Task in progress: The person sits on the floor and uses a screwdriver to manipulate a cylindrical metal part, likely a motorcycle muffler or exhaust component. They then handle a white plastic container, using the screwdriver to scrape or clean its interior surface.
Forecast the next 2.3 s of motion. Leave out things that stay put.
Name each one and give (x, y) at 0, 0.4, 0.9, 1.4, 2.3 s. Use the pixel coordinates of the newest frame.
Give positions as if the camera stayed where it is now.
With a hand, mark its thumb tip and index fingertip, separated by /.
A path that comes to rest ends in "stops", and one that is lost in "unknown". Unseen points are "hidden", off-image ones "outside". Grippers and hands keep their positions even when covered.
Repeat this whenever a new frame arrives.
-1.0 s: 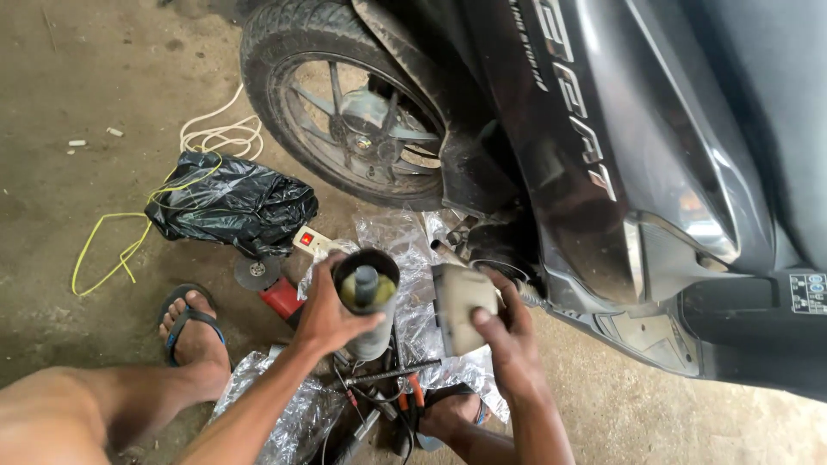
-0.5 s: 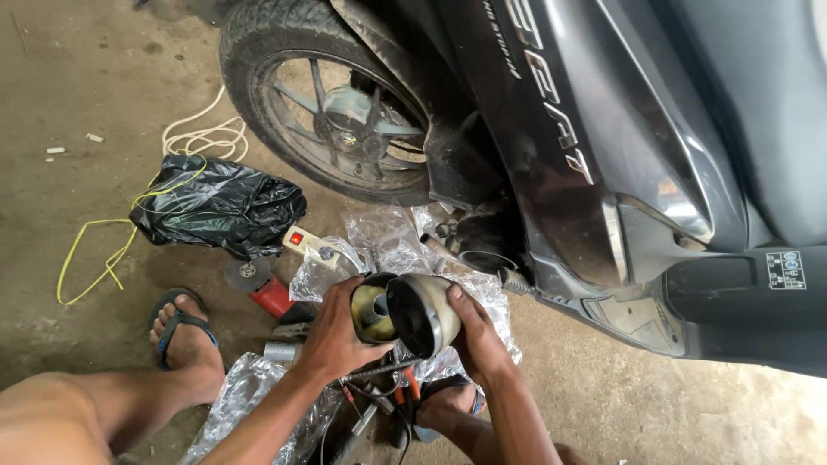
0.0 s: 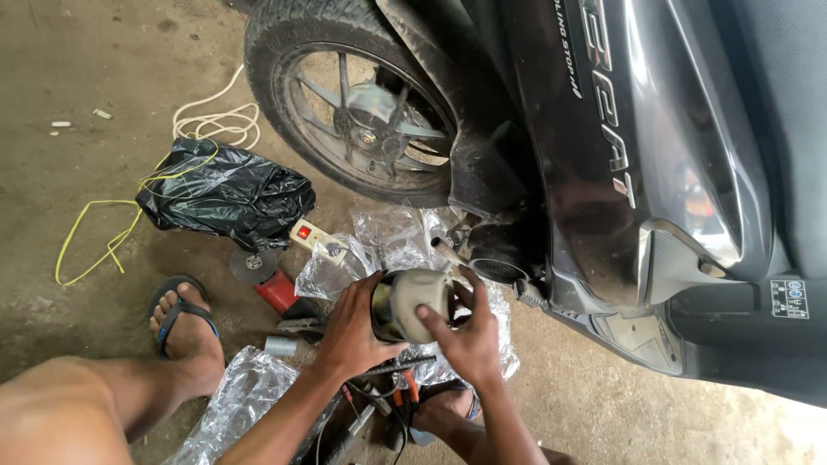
right hand: (422, 313)/(464, 269) (399, 318)/(455, 269) (400, 321)/(451, 269) (428, 297)/(465, 262) (411, 316)/(452, 265)

